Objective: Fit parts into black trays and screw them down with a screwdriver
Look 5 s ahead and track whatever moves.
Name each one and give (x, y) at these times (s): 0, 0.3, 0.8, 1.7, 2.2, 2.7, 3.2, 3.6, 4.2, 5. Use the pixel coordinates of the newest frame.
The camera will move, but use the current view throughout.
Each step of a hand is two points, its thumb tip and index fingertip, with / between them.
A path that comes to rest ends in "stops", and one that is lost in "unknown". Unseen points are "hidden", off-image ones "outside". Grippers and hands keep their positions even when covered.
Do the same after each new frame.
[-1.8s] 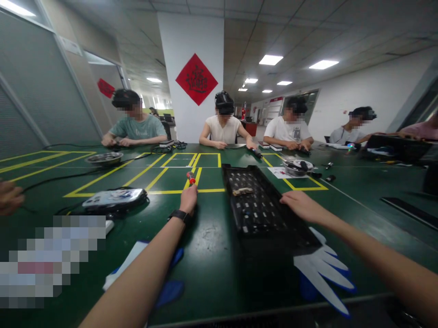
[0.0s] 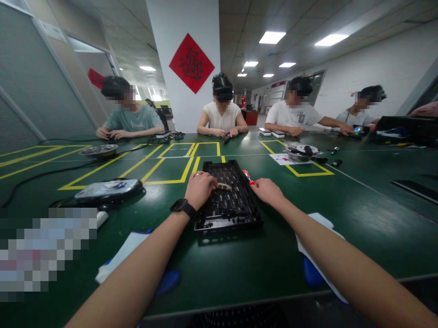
small tan circuit board: (223, 186) (230, 182) (232, 180) (217, 224) (217, 223) (221, 222) (221, 220) (221, 221) (221, 218) (221, 217)
left hand: (215, 186)/(217, 185) (221, 182)/(225, 179) (225, 183)/(225, 168) (205, 175)/(209, 175) (205, 178)/(199, 175) (205, 181)/(204, 180) stops
right hand: (251, 184)/(256, 192) (249, 176)/(250, 176) (237, 184)/(235, 181) (224, 221)/(224, 219) (224, 222)/(223, 219) (228, 217)/(225, 217) (229, 219)/(225, 218) (228, 220)/(224, 218) (226, 217)/(224, 216) (227, 216)/(225, 215)

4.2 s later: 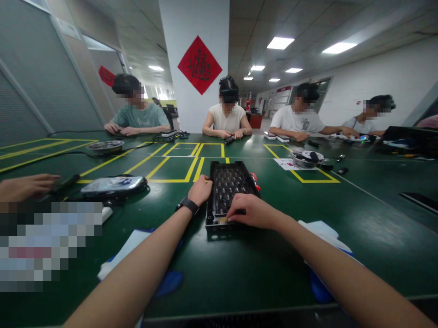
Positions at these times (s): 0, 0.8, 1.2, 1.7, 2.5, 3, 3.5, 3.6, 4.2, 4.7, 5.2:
right hand: (231, 221)/(228, 220) (232, 220)/(230, 219) (232, 221)/(229, 219) (233, 221)/(231, 218) (233, 221)/(229, 217) (233, 219)/(230, 218) stops

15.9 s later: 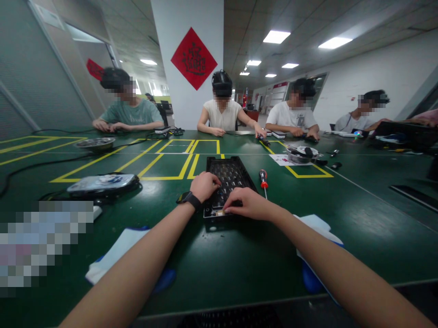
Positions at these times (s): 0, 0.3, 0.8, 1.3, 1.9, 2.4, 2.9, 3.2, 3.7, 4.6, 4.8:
left hand: (219, 186)/(220, 185) (219, 186)/(221, 181) (219, 186)/(220, 186) (228, 182)/(230, 183) (233, 185)/(231, 182) (234, 188)/(231, 206) (232, 182)/(231, 194) (209, 181)/(204, 187) (215, 183)/(212, 192) stops
right hand: (228, 212)/(225, 211) (228, 212)/(225, 211) (228, 198)/(224, 201) (233, 188)/(232, 180) (234, 185)/(233, 184) (237, 183)/(233, 182) (236, 184)/(232, 183) (229, 195)/(227, 194) (225, 205)/(223, 209) stops

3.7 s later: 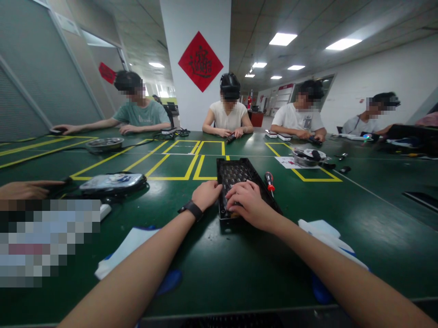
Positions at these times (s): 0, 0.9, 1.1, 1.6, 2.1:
right hand: (232, 208)/(230, 211) (234, 211)/(233, 214) (233, 210)/(232, 213) (234, 206)/(233, 209) (260, 175)/(257, 178)

